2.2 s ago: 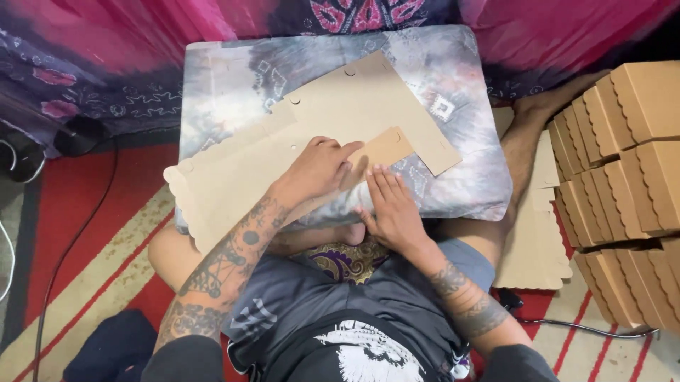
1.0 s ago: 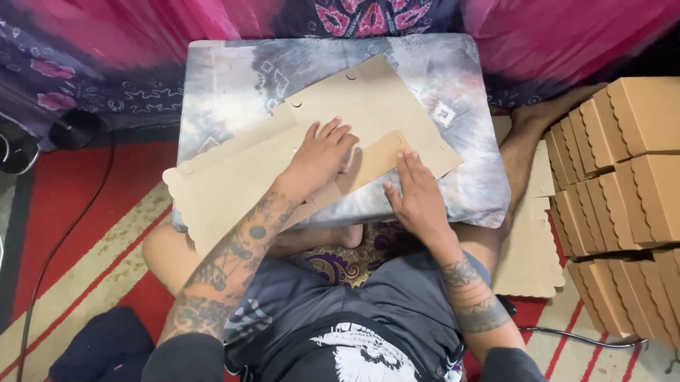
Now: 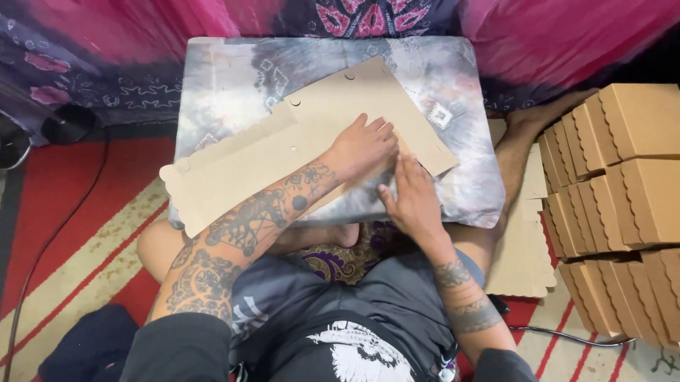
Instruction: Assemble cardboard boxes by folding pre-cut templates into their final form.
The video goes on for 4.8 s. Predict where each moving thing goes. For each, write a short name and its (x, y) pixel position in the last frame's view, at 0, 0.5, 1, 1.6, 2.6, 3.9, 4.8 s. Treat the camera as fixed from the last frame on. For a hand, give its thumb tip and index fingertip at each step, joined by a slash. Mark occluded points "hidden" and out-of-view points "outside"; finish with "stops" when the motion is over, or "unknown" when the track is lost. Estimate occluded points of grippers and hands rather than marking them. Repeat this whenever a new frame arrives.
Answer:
scalloped brown cardboard box template: (302, 149) (300, 148) (300, 146) (297, 145) (274, 145) (260, 146) (259, 147)
left hand: (389, 153)/(392, 144) (383, 156)/(384, 143) (359, 201)/(356, 178) (343, 185)/(342, 181) (340, 182)/(329, 173) (351, 182)/(368, 162) (350, 182)/(368, 164)
right hand: (377, 187)/(398, 158) (376, 182)/(387, 162) (367, 183)/(385, 164) (336, 207)/(360, 175) (384, 239)/(383, 191) (338, 213)/(360, 183) (361, 184)/(388, 161)

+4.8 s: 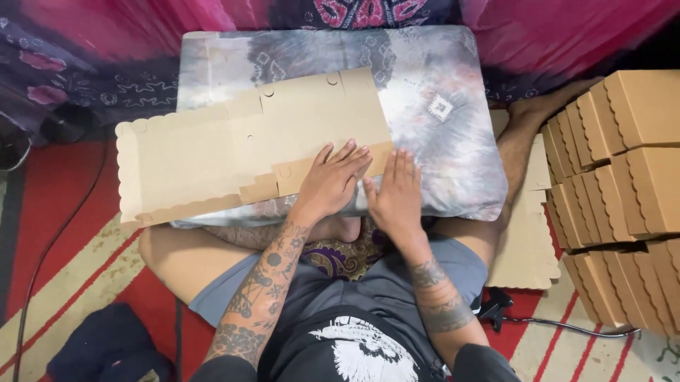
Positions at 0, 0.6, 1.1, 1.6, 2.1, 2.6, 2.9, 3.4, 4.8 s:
scalloped brown cardboard box template: (260, 142) (259, 140) (258, 140) (255, 140) (253, 140) (248, 126) (358, 57) (333, 73) (331, 80)
left hand: (353, 176)/(371, 157) (349, 175)/(372, 157) (353, 168)/(368, 151) (332, 143)/(340, 126) (363, 180)/(355, 141) (353, 192)/(364, 181) (343, 149)/(349, 145) (313, 184)/(302, 169) (311, 185)/(303, 179)
right hand: (365, 179)/(392, 154) (351, 197)/(369, 169) (355, 193)/(381, 168) (367, 187)/(390, 159) (376, 120)/(387, 123) (361, 118)/(352, 106) (397, 135)/(409, 125) (368, 178)/(373, 170) (354, 181)/(355, 175)

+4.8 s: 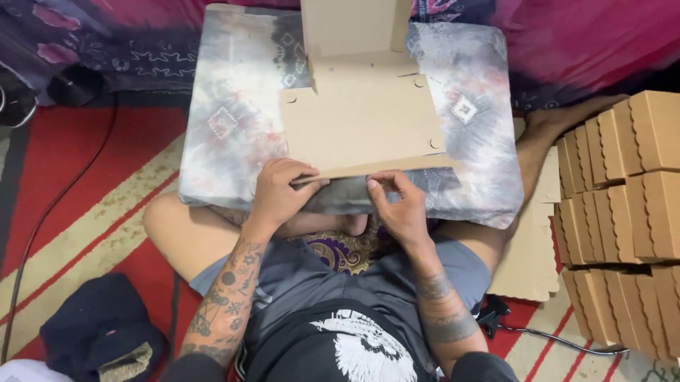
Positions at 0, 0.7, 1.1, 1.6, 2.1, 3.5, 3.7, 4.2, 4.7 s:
left hand: (324, 182)/(317, 175) (333, 172)/(343, 142) (321, 176)/(334, 135) (324, 173)/(334, 136) (338, 169)/(334, 140) (325, 177)/(308, 150) (320, 176)/(314, 145) (390, 205)/(377, 161) (369, 204)/(353, 158)
right hand: (369, 182)/(370, 176) (358, 172)/(369, 146) (311, 198)/(327, 162) (386, 169)/(416, 149) (356, 186)/(369, 155) (322, 195)/(340, 153) (323, 194)/(329, 164) (385, 188)/(388, 163) (375, 185)/(380, 161)

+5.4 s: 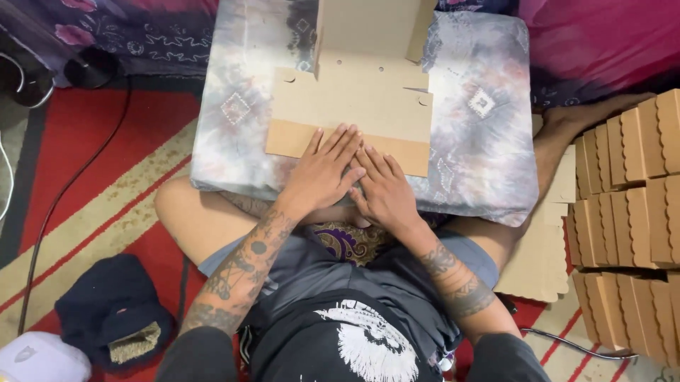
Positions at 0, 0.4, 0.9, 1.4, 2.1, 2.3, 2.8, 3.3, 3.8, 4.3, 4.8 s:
scalloped brown cardboard box template: (359, 73) (386, 65) (366, 68) (354, 74) (348, 77) (349, 77) (346, 79) (345, 80) (343, 79) (340, 92) (406, 87)
left hand: (366, 173)/(361, 137) (379, 151)/(388, 128) (367, 149)/(370, 132) (375, 169)/(366, 138) (380, 208)/(375, 157) (378, 209)/(378, 156) (379, 212)/(376, 162) (363, 210)/(354, 166) (389, 190)/(375, 139) (376, 212)/(370, 213) (349, 200)/(348, 209)
right hand: (348, 189)/(351, 157) (381, 179)/(404, 153) (367, 180)/(384, 149) (365, 188)/(385, 155) (385, 186)/(403, 154) (408, 181)/(450, 151) (409, 167)/(454, 130) (399, 176)/(428, 141) (376, 185)/(385, 158) (435, 150)/(451, 133) (430, 153)/(439, 153)

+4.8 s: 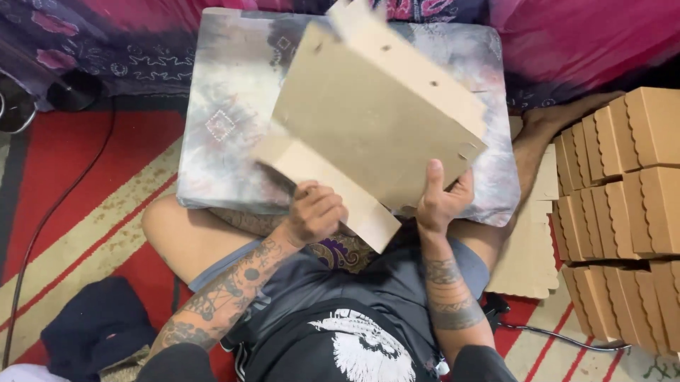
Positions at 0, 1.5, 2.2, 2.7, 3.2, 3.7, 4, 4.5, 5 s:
scalloped brown cardboard box template: (388, 95) (431, 93) (420, 93) (406, 93) (315, 87) (305, 71) (358, 65) (429, 86) (429, 84)
left hand: (341, 207)/(340, 216) (357, 157)/(346, 140) (360, 160)/(351, 141) (350, 159)/(343, 141) (397, 162)/(393, 133) (360, 129)/(347, 105) (379, 153)/(368, 123) (351, 150)/(347, 128) (350, 147)/(346, 124)
right hand: (416, 157)/(424, 156) (390, 179)/(391, 171) (389, 179)/(387, 173) (411, 187)/(411, 168) (492, 149)/(492, 146) (489, 148)/(480, 151) (522, 157)/(518, 168) (344, 171)/(351, 141) (345, 168)/(359, 139)

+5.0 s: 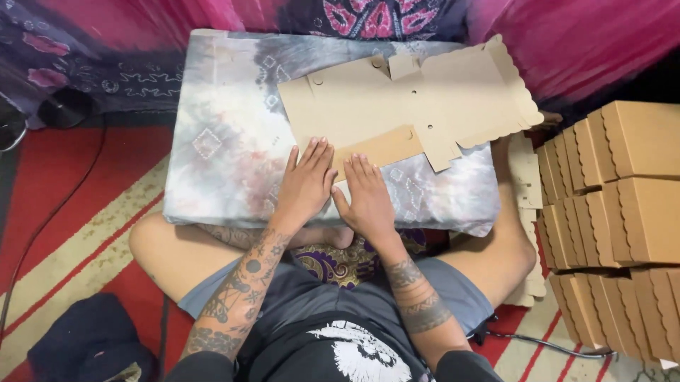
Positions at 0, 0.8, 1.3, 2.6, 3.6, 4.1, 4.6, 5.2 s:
scalloped brown cardboard box template: (412, 110) (420, 111) (415, 108) (411, 105) (411, 105) (414, 106) (413, 105) (394, 115)
left hand: (336, 170)/(332, 147) (341, 173)/(336, 150) (341, 176)/(340, 155) (358, 201)/(347, 150) (344, 220)/(323, 167) (364, 215)/(346, 169) (386, 202)/(374, 160) (347, 190)/(330, 145)
right hand: (331, 191)/(345, 162) (343, 185)/(354, 153) (348, 180)/(358, 151) (356, 186)/(381, 144) (367, 175)/(381, 149) (390, 166)/(433, 129) (399, 166)/(435, 129) (366, 173)/(397, 136)

